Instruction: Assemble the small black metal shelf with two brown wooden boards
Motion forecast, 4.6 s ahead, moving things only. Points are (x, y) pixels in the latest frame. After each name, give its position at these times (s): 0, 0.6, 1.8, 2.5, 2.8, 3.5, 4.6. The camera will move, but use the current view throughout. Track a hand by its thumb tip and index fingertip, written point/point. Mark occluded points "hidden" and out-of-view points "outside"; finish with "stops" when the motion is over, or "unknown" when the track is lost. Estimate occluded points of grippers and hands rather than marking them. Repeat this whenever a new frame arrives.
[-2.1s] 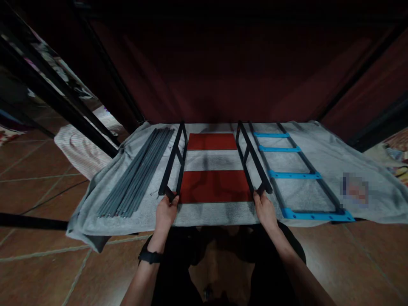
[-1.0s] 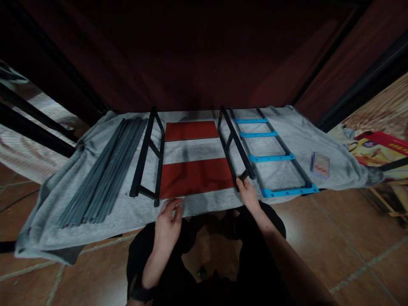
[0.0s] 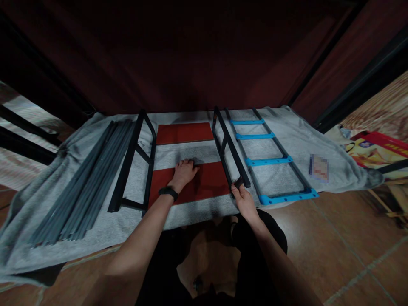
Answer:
large brown wooden board: (189, 183) (191, 181) (188, 199) (186, 200) (186, 201) (187, 200) (181, 200)
left hand: (197, 168)/(193, 167) (202, 169)/(197, 161) (208, 191)/(208, 173) (224, 188)/(237, 169) (237, 189)/(248, 174) (235, 182)/(243, 173) (232, 180)/(242, 169)
right hand: (234, 187)/(230, 186) (234, 187)/(231, 187) (232, 192)/(230, 188) (230, 194)/(231, 184) (234, 196)/(232, 182) unknown

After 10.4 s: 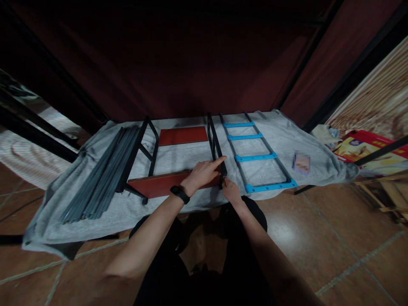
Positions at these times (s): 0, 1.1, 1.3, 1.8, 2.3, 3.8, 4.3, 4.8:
small metal screw: hidden hidden hidden hidden hidden (219, 167) (224, 171) (229, 175)
left hand: (217, 173)/(225, 158) (213, 173)/(222, 155) (212, 175)/(221, 159) (110, 209)/(117, 203) (121, 198)/(125, 196) (219, 168)/(219, 169) (220, 177)/(226, 164) (228, 175)/(226, 164)
right hand: (221, 183)/(220, 183) (220, 175)/(216, 166) (219, 174)/(217, 168) (217, 174)/(218, 168) (217, 175)/(219, 168) (219, 171)/(217, 167) (229, 168)/(223, 167) (231, 174)/(228, 169)

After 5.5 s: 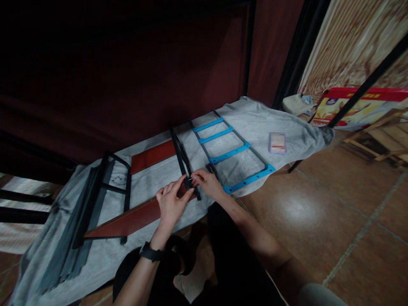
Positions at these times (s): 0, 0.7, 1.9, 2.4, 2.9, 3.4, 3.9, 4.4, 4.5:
black metal side frame: (182, 160) (180, 162) (177, 164) (173, 163) (171, 164) (170, 165) (172, 164) stops
left hand: (191, 189)/(186, 177) (182, 189)/(185, 182) (184, 186)/(185, 178) (189, 188)/(186, 180) (188, 189)/(186, 181) (188, 189)/(185, 182) (179, 190)/(185, 182) stops
right hand: (195, 177)/(192, 179) (193, 177)/(192, 180) (192, 179)/(192, 180) (192, 180)/(190, 181) (190, 179)/(193, 179) stops

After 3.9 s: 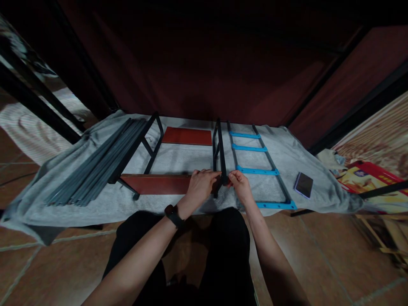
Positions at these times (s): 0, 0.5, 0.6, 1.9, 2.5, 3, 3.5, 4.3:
left hand: (215, 180)/(221, 175) (214, 178)/(221, 175) (215, 178)/(221, 174) (225, 184)/(226, 173) stops

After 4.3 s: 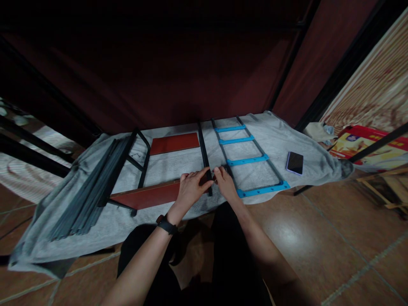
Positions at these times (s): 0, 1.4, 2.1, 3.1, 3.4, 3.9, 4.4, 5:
left hand: (212, 182)/(210, 169) (212, 182)/(210, 169) (212, 182)/(210, 169) (211, 182)/(210, 169) (210, 184)/(208, 168) (186, 193)/(185, 177) (97, 207)/(103, 198) (114, 202)/(114, 194)
right hand: (214, 171)/(213, 176) (213, 172)/(212, 175) (213, 171)/(213, 177) (213, 173)/(212, 176) (212, 173)/(211, 176) (204, 175)/(202, 169) (193, 185)/(192, 180) (194, 185)/(195, 181)

